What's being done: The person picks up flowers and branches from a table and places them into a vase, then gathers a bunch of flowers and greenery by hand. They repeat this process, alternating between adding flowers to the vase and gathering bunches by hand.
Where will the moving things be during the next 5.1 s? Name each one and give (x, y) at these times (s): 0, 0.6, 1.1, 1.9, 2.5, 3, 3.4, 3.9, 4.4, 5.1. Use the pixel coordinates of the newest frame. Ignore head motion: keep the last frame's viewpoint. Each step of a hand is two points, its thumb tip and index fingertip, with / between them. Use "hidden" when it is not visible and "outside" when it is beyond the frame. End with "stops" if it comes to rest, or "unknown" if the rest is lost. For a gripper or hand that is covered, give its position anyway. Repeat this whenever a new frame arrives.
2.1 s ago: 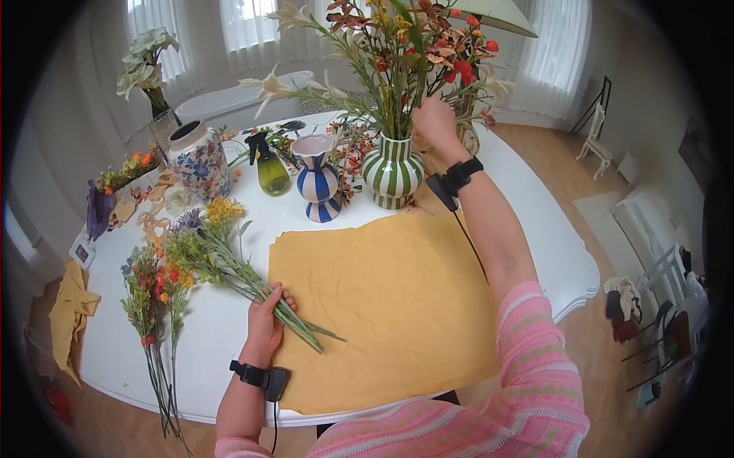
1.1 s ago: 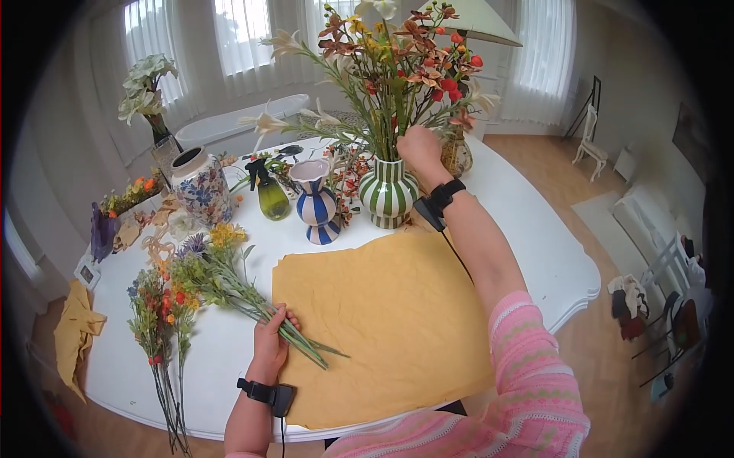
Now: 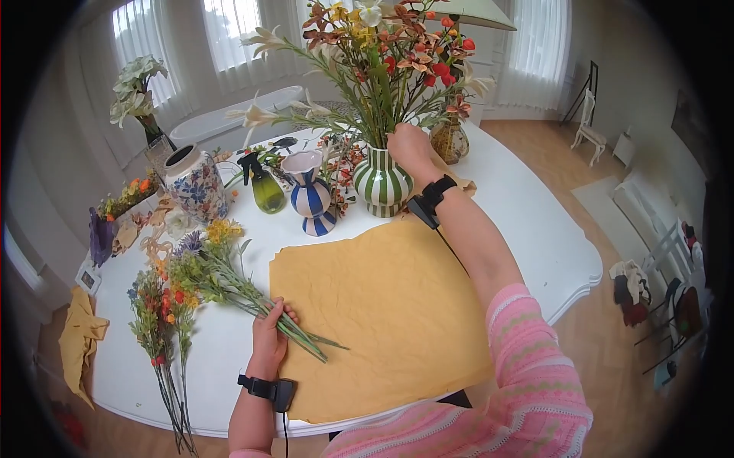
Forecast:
purple flower stem: (224, 274) (225, 281) (229, 268) (248, 277) (258, 274) (259, 268) (249, 270) (256, 248) (249, 257) (251, 263)
bunch of yellow flowers and greenery: (232, 283) (237, 290) (244, 280) (242, 294) (240, 295) (243, 294) stops
yellow flower stem: (228, 250) (226, 255) (230, 232) (246, 249) stops
white flower with long leaves: (381, 82) (357, 87) stops
left hand: (280, 302)/(281, 300) (278, 303)/(280, 300) (283, 305)/(287, 292) (268, 304)/(281, 300) (258, 308)/(271, 308) (267, 305)/(266, 306) (268, 304)/(268, 299) (271, 306)/(269, 300) (271, 306)/(273, 301) (272, 309)/(267, 302)
right hand: (391, 136)/(397, 139) (352, 208)/(352, 208) (299, 339)/(302, 336) (303, 312)/(301, 318) (312, 299)/(309, 300) (314, 296)/(313, 293) (312, 301)/(306, 298) (317, 283)/(308, 288) (314, 288)/(309, 291) (314, 294)/(310, 294)

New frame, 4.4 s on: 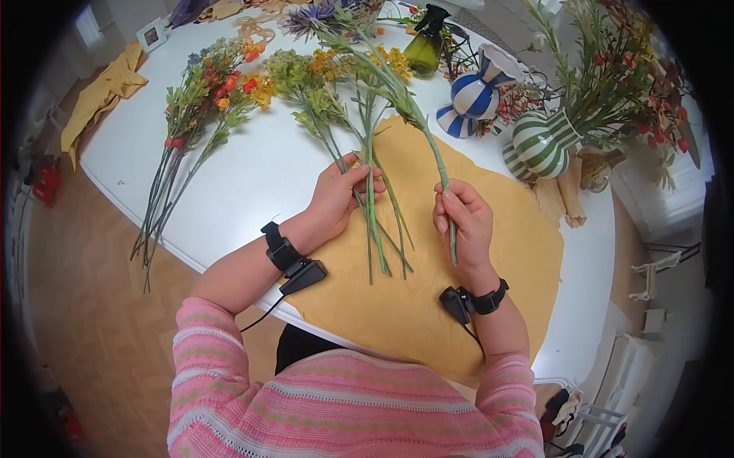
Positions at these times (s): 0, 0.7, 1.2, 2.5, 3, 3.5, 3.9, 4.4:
purple flower stem: (399, 97) (393, 105) (386, 109) (356, 110) (502, 162) (671, 134) (665, 102) (637, 98)
left hand: (365, 166)/(369, 161) (364, 169)/(359, 157) (360, 161)/(332, 139) (382, 182)/(396, 158) (474, 202)/(481, 157) (458, 233)/(462, 220) (444, 236)/(443, 229) (444, 237)/(444, 231)
right hand: (448, 193)/(436, 189) (439, 197)/(432, 192) (436, 203)/(427, 197) (393, 239)/(388, 226) (464, 214)/(455, 229) (671, 138)/(655, 134) (655, 102)/(642, 108) (626, 106)/(620, 120)

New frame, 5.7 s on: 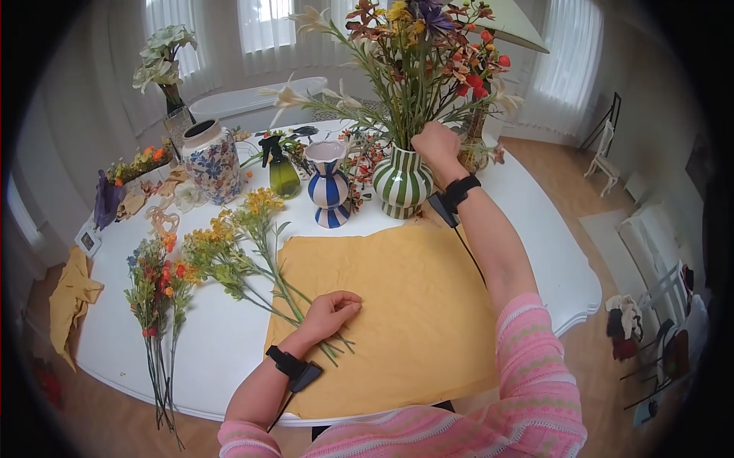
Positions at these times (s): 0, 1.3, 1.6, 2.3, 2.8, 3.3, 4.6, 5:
purple flower stem: (428, 74) (402, 80) stops
bunch of yellow flowers and greenery: (247, 269) (247, 269) (247, 269) (246, 269) (252, 259) (254, 253) (248, 248) (234, 246)
yellow flower stem: (263, 231) (263, 231) (263, 231) (262, 231) (265, 224) (274, 220) (268, 220) (252, 219)
left hand: (358, 308)/(359, 303) (295, 268)/(293, 260) (288, 267)/(287, 258) (294, 268)/(294, 261) (300, 277)/(302, 276) (316, 275)/(322, 299) (305, 268)/(302, 257) (285, 260)/(285, 252)
right hand: (423, 139)/(426, 139) (322, 309)/(331, 296) (307, 332)/(316, 309) (310, 330)/(315, 313) (320, 304)/(313, 294) (331, 288)/(323, 273) (329, 282)/(335, 288) (327, 289)/(330, 302)

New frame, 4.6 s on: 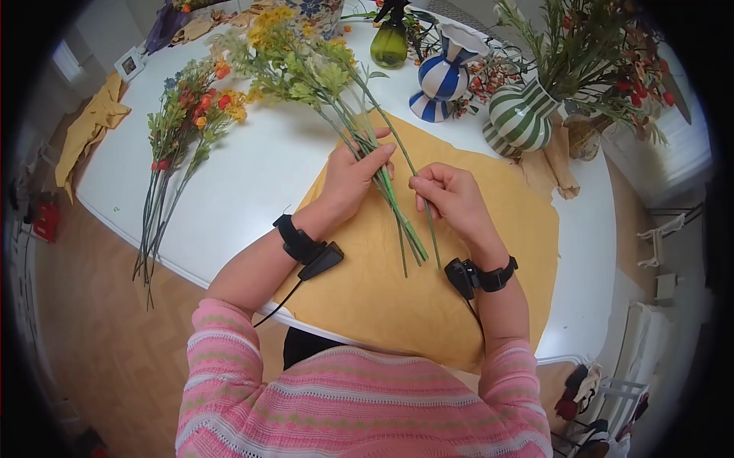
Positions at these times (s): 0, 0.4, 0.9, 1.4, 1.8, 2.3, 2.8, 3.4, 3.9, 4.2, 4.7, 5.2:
bunch of yellow flowers and greenery: (321, 97) (304, 89) (317, 82) (323, 84) (303, 86) (289, 84) (294, 84) (297, 83) (306, 84) stops
yellow flower stem: (358, 78) (340, 68) (345, 61) (392, 58) (391, 20) outside outside outside outside outside outside outside
pale white flower stem: (358, 132) (346, 120) (354, 122) (367, 125) (359, 119) (352, 116) (353, 114) (356, 114) stops
blue and white striped vase: (442, 78) (442, 78) (442, 78) (442, 78) (442, 78) (442, 78) (442, 78) (442, 78) (442, 78) (442, 78) (442, 77) (419, 67)
left hand: (392, 149)/(389, 135) (371, 129)/(371, 120) (384, 141)/(383, 136) (397, 155)/(397, 142) (389, 151)/(389, 133) (393, 155)/(391, 136) (391, 152)/(389, 135) (393, 153)/(390, 137) (395, 157)/(392, 141) stops
right hand: (414, 181)/(416, 190) (410, 189)/(404, 205) (402, 196)/(400, 206) (426, 176)/(425, 181) (455, 155)/(446, 161) (460, 45)/(450, 52) outside outside (466, 19)/(463, 26) (461, 37)/(462, 44) (445, 53)/(456, 47) (417, 38)/(430, 36)

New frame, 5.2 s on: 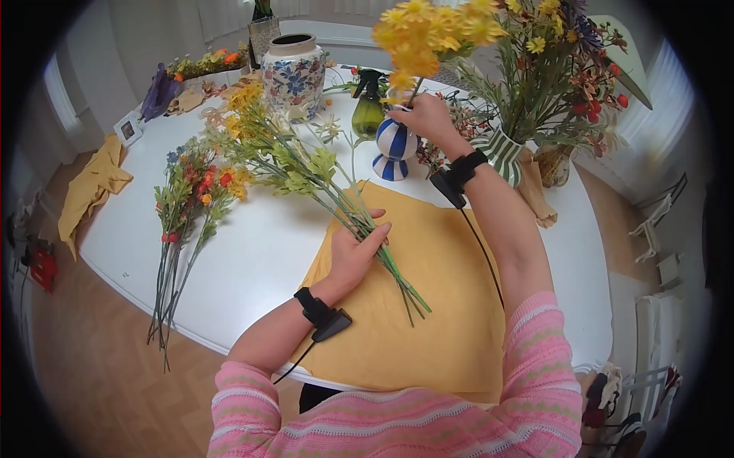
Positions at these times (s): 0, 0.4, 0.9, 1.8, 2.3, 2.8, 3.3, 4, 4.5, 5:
bunch of yellow flowers and greenery: (308, 169) (306, 170) (305, 171) (308, 171) (313, 172) (311, 171) (306, 155) (304, 152) (299, 155) (256, 173)
yellow flower stem: (434, 48) (351, 20) (338, 13) (381, 8) outside (347, 18) (354, 42) stops
pale white flower stem: (352, 192) (352, 192) (351, 192) (354, 194) (357, 194) (358, 194) (354, 192) (351, 189) (363, 182) (358, 152)
blue and white striped vase: (397, 139) (383, 134) stops
right hand: (393, 115)/(403, 110) (373, 106)/(386, 105) (365, 91)/(382, 100) (377, 84)/(392, 89) (372, 86)/(386, 95) (369, 94)/(381, 102) (398, 131)/(401, 126) (376, 240)/(376, 245) (392, 212)/(390, 217) (411, 202)/(400, 205)

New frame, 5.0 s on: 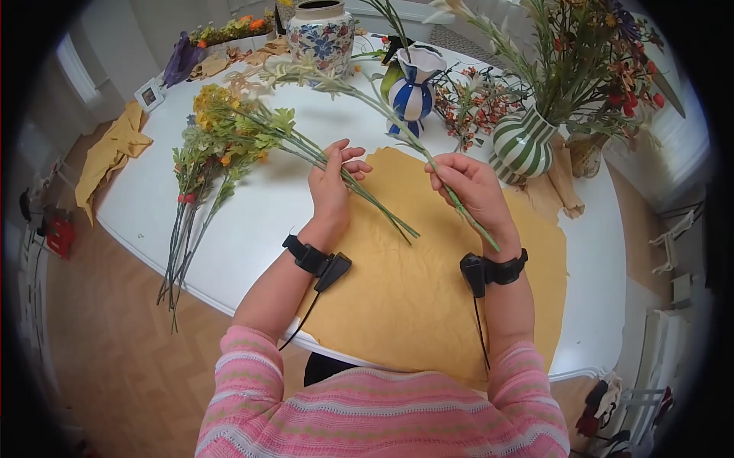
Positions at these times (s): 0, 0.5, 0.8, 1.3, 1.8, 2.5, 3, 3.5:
bunch of yellow flowers and greenery: (275, 132) (276, 122) (272, 123) (229, 158) (221, 201) (221, 191) (224, 188) (226, 187)
pale white flower stem: (384, 112) (345, 162) (348, 145) (351, 108) (405, 32) outside outside outside
left hand: (336, 147)/(346, 142) (346, 146)/(353, 138) (368, 157)/(371, 150) (359, 159)/(361, 145) (345, 154)/(348, 143) (352, 155)/(356, 146) (356, 157)/(359, 148) (357, 158)/(362, 149)
right hand: (437, 169)/(425, 172) (405, 224)/(407, 218) (404, 203)/(410, 198) (449, 164)/(444, 164) (470, 111)/(463, 111) outside/(437, 10) (440, 19)/(435, 30) (447, 11)/(437, 23)

